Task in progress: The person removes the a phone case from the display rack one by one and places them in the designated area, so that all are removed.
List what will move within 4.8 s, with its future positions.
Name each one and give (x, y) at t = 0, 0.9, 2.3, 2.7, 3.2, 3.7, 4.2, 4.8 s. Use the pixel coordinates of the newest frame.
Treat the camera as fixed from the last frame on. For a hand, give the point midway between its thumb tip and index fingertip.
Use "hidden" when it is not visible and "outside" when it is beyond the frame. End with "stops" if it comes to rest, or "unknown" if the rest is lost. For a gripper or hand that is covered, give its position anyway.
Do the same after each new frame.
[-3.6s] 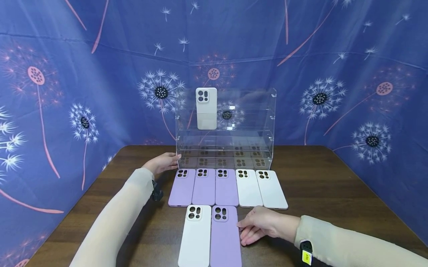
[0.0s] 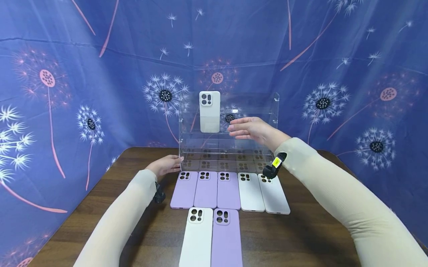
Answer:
white phone case: (210, 112) (210, 112) (213, 108) (216, 98) (223, 96) (232, 123) (234, 151) (242, 187)
right hand: (235, 124) (230, 104) (225, 104) (230, 96) (238, 94) (247, 120) (252, 149) (257, 185)

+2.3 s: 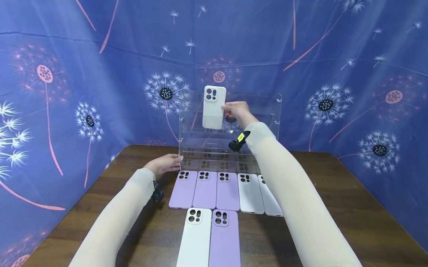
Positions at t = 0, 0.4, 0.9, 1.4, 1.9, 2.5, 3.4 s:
white phone case: (214, 108) (217, 98) (225, 96) (234, 124) (236, 152) (242, 190) (257, 243)
right hand: (226, 103) (232, 95) (240, 94) (249, 121) (253, 150) (258, 187) (271, 239)

